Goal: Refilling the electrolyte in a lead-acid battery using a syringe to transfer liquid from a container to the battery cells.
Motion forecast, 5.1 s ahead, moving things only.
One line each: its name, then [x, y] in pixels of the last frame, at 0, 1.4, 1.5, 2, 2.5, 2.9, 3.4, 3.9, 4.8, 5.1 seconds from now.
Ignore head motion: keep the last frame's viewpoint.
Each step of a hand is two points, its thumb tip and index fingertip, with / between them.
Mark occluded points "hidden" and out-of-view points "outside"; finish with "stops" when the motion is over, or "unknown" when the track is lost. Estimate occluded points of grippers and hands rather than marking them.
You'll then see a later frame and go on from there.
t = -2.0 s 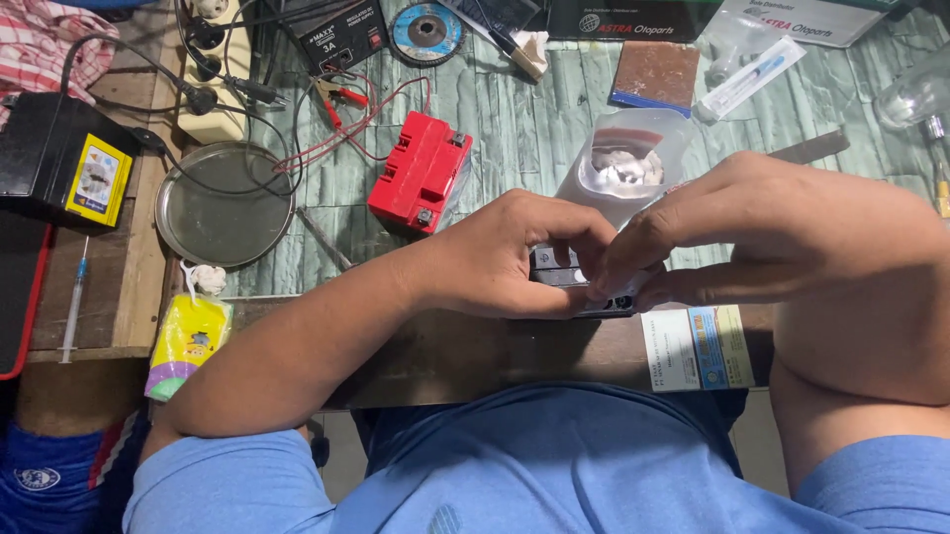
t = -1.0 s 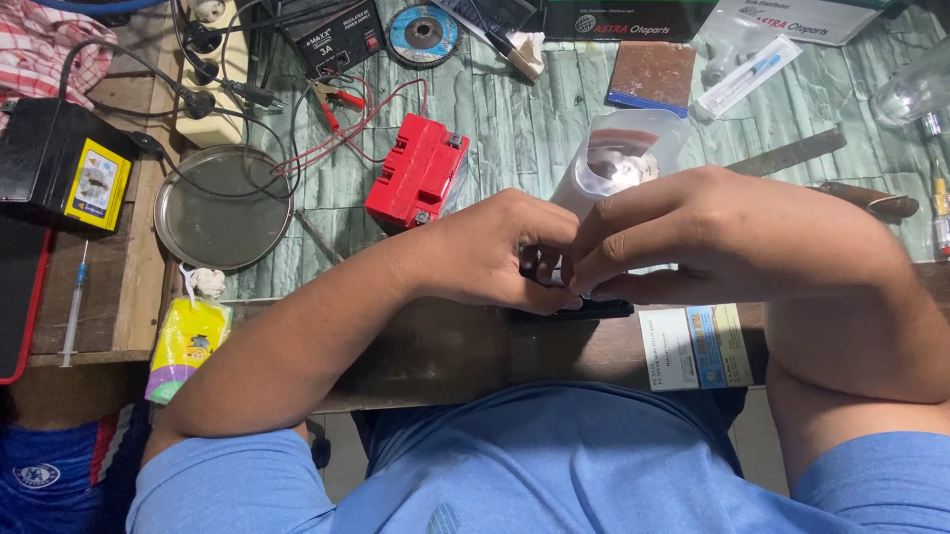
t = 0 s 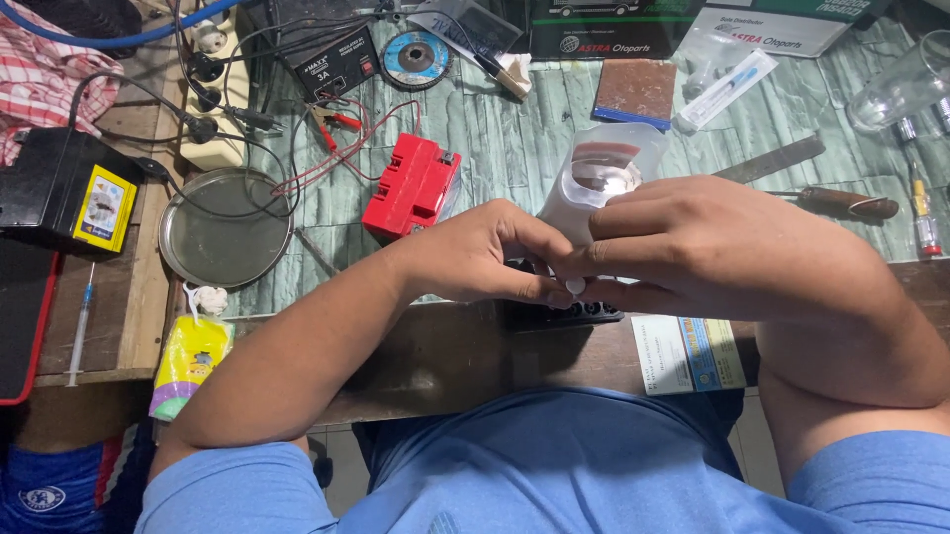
clear syringe with blue needle hub: [574, 283] [574, 283] [574, 282] [580, 285] [585, 280] [579, 282] [574, 284] [576, 285] [551, 289] [611, 237]
left hand: [564, 299]/[578, 292] [562, 300]/[570, 298] [562, 300]/[573, 297] [564, 301]/[584, 292] [562, 298]/[582, 292] [560, 297]/[574, 292] [560, 296]/[585, 287] [561, 301]/[581, 292] [543, 300]/[561, 273] [541, 234]/[551, 247]
right hand: [585, 291]/[597, 279] [593, 279]/[609, 271] [592, 281]/[605, 269] [621, 278]/[597, 253] [678, 274]/[623, 241] [641, 295]/[594, 263] [645, 300]/[585, 279] [614, 289]/[579, 276] [572, 309]/[529, 283] [622, 258]/[587, 199]

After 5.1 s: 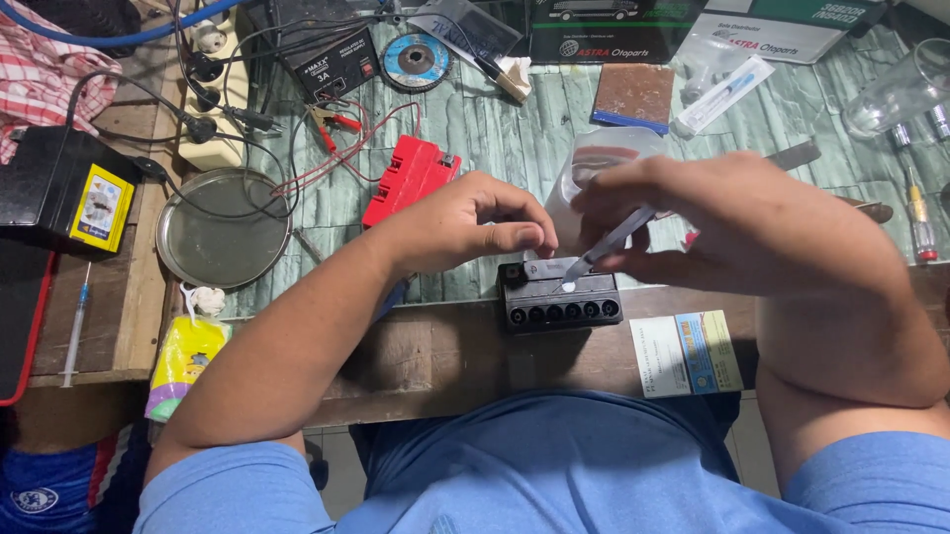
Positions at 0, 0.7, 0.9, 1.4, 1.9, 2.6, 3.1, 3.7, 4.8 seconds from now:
clear syringe with blue needle hub: [612, 239] [750, 73] [742, 70] [690, 75] [683, 63] [699, 79] [682, 91] [678, 143] [590, 311]
left hand: [542, 236]/[552, 249] [559, 256]/[552, 258] [560, 259]/[558, 258] [563, 261]/[555, 259] [563, 265]/[558, 260] [567, 269]/[553, 261] [567, 270]/[556, 262] [554, 214]/[552, 262] [537, 228]/[546, 264]
right hand: [623, 260]/[589, 201] [710, 85]/[726, 72] [699, 81]/[704, 68] [667, 99]/[680, 52] [684, 84]/[683, 53] [728, 40]/[749, 66] [717, 46]/[729, 76] [846, 52]/[790, 96] [623, 310]/[618, 317]

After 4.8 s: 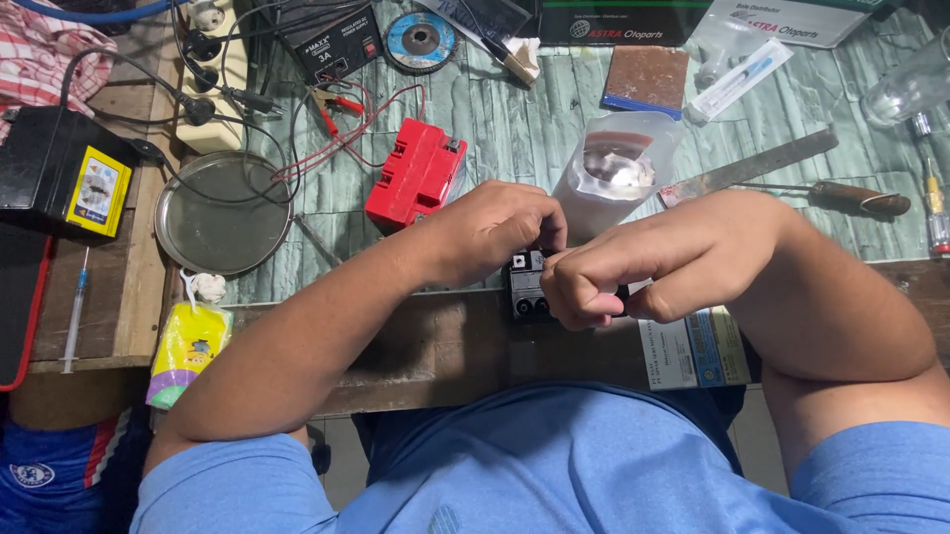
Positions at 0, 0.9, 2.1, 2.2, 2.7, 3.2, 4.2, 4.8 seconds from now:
clear syringe with blue needle hub: [601, 304] [582, 298] [578, 295] [577, 295] [580, 290] [576, 295] [585, 292] [585, 293]
left hand: [547, 217]/[553, 254] [549, 215]/[555, 246] [559, 304]/[585, 293] [559, 301]/[585, 291] [563, 301]/[581, 297] [573, 303]/[585, 296] stops
right hand: [635, 303]/[630, 310] [580, 311]/[550, 322] [599, 307]/[563, 300] [601, 302]/[569, 299] [596, 302]/[570, 292] [600, 292]/[591, 286] [618, 290]/[596, 277] [629, 290]/[603, 272]

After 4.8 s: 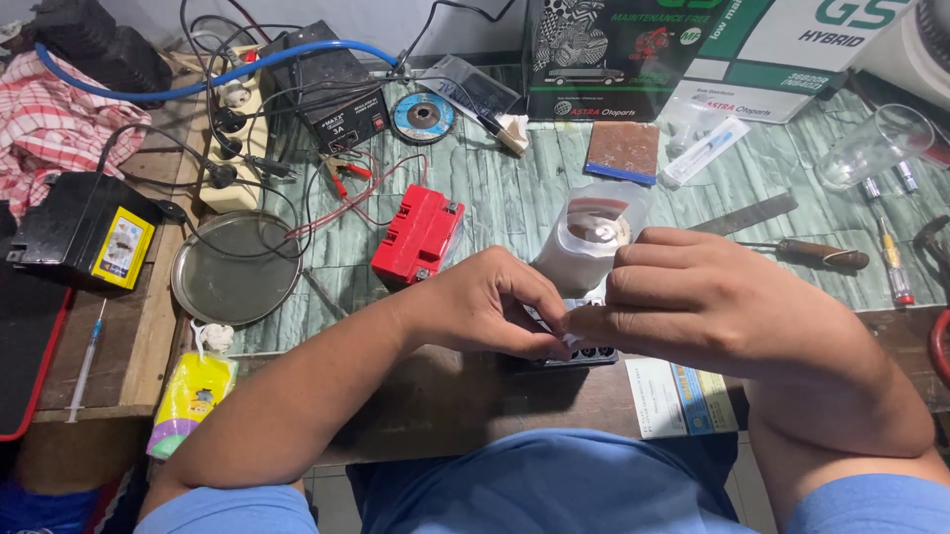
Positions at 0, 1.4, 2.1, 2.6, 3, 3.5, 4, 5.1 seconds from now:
clear syringe with blue needle hub: [570, 341] [558, 348] [769, 170] [705, 167] [676, 177] [664, 178] [696, 211] [601, 333]
left hand: [560, 355]/[566, 347] [540, 377]/[529, 318] [527, 338]/[489, 306] [528, 343]/[489, 315] [528, 345]/[491, 320] [528, 343]/[491, 320] [524, 281]/[495, 289] [551, 290]/[518, 297]
right hand: [607, 337]/[585, 322] [562, 368]/[545, 372] [901, 136]/[753, 162] [790, 134]/[705, 164] [724, 153]/[691, 161] [712, 149]/[691, 158] [750, 207]/[711, 187] [624, 350]/[585, 339]

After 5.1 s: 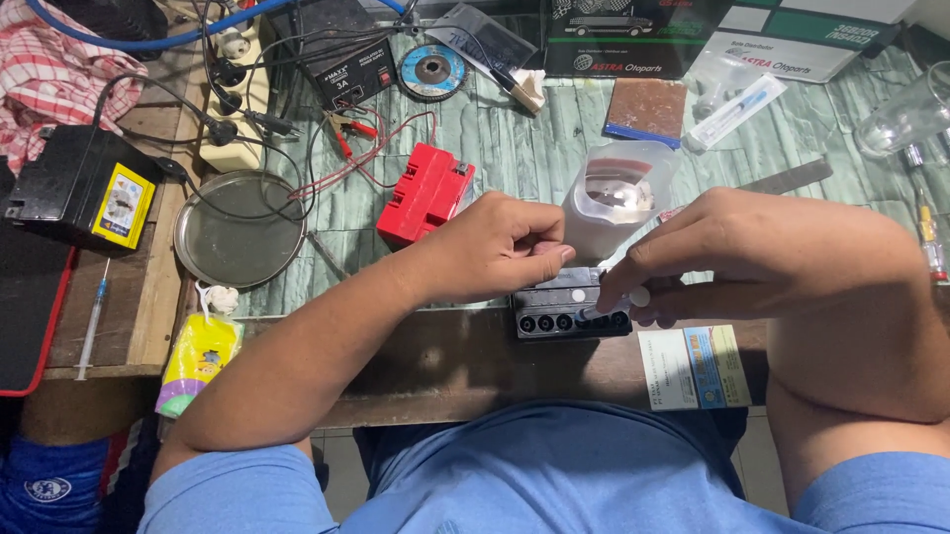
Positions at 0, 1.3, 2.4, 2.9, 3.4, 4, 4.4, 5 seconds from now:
clear syringe with blue needle hub: [620, 303] [582, 310] [588, 302] [592, 301] [586, 302] [589, 301] stops
left hand: [568, 257]/[532, 263] [581, 329]/[590, 316] [599, 328]/[591, 310] [592, 323]/[599, 310] [593, 317]/[594, 300] [592, 313]/[591, 299] [593, 314]/[588, 300] [595, 339]/[594, 307]
right hand: [645, 321]/[603, 308] [599, 326]/[575, 315] [610, 317]/[575, 292] [610, 313]/[579, 294] [613, 315]/[579, 290] [616, 306]/[598, 287] [629, 304]/[595, 274] [636, 304]/[608, 274]

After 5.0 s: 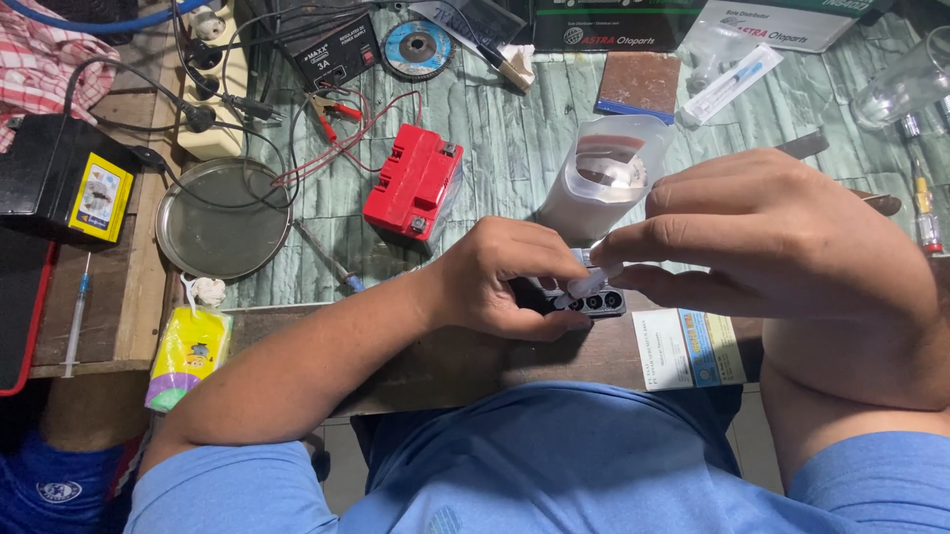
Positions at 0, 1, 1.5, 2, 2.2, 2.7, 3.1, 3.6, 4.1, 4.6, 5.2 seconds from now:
clear syringe with blue needle hub: [585, 282] [605, 204] [657, 138] [725, 23] [687, 47] [669, 84] [665, 164] [580, 279] [574, 283] [565, 277] [563, 284]
left hand: [587, 322]/[585, 289] [581, 265]/[588, 248] [574, 250]/[593, 222] [560, 221]/[550, 239] [563, 224]/[547, 244] [560, 219]/[548, 238] [537, 188]/[525, 219] [557, 206]/[539, 233] [566, 216]/[545, 243] [574, 216]/[560, 252] [574, 218]/[563, 249]
right hand: [627, 285]/[598, 255] [608, 232]/[601, 133] [647, 184]/[711, 18] [696, 38]/outside [668, 53]/outside [662, 64]/[697, 17] [703, 157]/[729, 106] [612, 285]/[577, 273] [591, 295]/[566, 281] [575, 287]/[562, 265] [576, 287]/[565, 281]

